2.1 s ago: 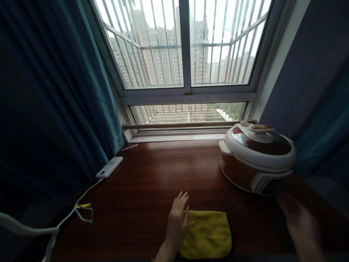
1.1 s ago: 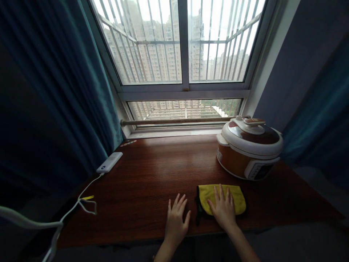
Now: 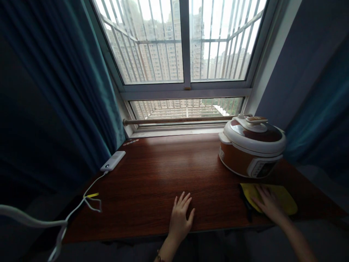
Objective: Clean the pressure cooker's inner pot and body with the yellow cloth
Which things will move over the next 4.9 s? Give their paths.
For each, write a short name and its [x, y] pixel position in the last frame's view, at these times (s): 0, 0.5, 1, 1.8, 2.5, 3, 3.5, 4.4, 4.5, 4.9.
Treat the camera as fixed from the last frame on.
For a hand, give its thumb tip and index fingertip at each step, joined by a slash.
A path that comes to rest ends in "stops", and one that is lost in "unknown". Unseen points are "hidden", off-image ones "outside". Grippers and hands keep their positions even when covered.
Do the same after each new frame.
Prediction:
left hand: [192, 208]/[194, 198] [182, 189]/[179, 197] [184, 189]/[178, 199] stops
right hand: [253, 197]/[252, 188] [197, 190]/[197, 199] stops

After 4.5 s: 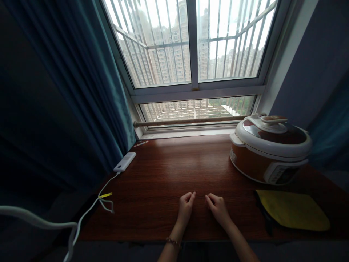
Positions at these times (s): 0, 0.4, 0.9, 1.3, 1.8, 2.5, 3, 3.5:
yellow cloth: [291, 210] [291, 210] [291, 210] [291, 210] [265, 210] [223, 209] [169, 209] [150, 211]
left hand: [196, 193]/[190, 203] [196, 193]/[191, 203] [196, 193]/[191, 203] [196, 193]/[190, 203] [196, 194]/[191, 204] [243, 232]/[240, 210] [175, 213]/[178, 213] [174, 209]/[170, 197]
right hand: [206, 196]/[208, 206] [206, 196]/[209, 206] [206, 196]/[209, 206] [243, 199]/[241, 196] [237, 207]/[235, 201] [245, 206]/[241, 200] [259, 214]/[258, 206] [259, 215]/[257, 208]

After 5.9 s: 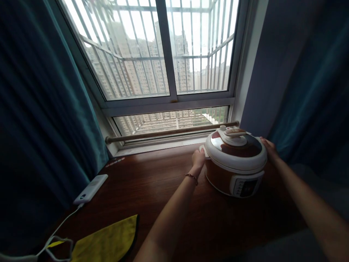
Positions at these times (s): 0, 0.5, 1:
white and brown pressure cooker: [235, 162] [224, 164] [211, 162]
left hand: [204, 149]/[203, 154] [195, 145]/[194, 148] [187, 140]/[188, 142]
right hand: [261, 137]/[256, 138] [257, 144]/[250, 145] [244, 152]/[244, 146]

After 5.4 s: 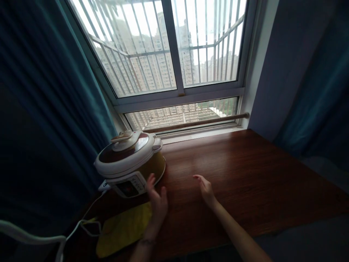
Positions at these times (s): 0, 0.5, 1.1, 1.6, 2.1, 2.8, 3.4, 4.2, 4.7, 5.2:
yellow cloth: [125, 229] [125, 229] [125, 229] [125, 229] [125, 229] [127, 228] [151, 223] [179, 217] [197, 212] [218, 216]
left hand: [161, 184]/[151, 177] [206, 182]/[207, 178] [206, 182]/[206, 177] [206, 182]/[207, 178] [207, 182]/[207, 179] [155, 215]/[150, 210] [171, 219]/[167, 214] [179, 222]/[177, 210] [201, 217]/[198, 204] [203, 224]/[202, 210]
right hand: [198, 179]/[194, 175] [208, 179]/[203, 182] [204, 180]/[201, 184] [203, 181]/[200, 184] [204, 180]/[201, 184] [206, 179]/[202, 185] [204, 181]/[201, 186] [203, 180]/[201, 187] [207, 190]/[203, 190] [217, 211]/[211, 206]

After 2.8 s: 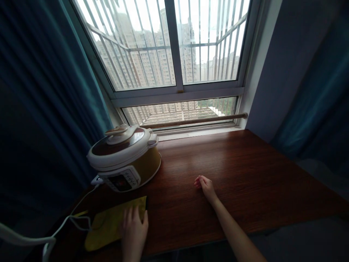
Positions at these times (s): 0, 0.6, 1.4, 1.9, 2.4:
yellow cloth: [117, 223] [142, 218] [171, 213] [190, 208] [210, 213]
left hand: [147, 211]/[142, 205] [163, 215]/[159, 210] [171, 218]/[169, 207] [194, 214]/[192, 201] [195, 221]/[195, 207]
right hand: [200, 176]/[196, 182] [198, 178]/[195, 183] [198, 178]/[195, 184] [200, 187]/[197, 187] [210, 209]/[204, 203]

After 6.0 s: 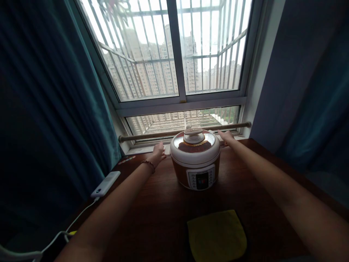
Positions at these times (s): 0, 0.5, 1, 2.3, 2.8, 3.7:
left hand: [163, 141]/[165, 145] [169, 144]/[168, 145] [169, 144]/[168, 146] [201, 126]/[199, 125] [204, 130]/[198, 128] [203, 131]/[199, 128]
right hand: [217, 130]/[221, 133] [219, 131]/[216, 135] [226, 129]/[217, 134] [223, 131]/[219, 135] stops

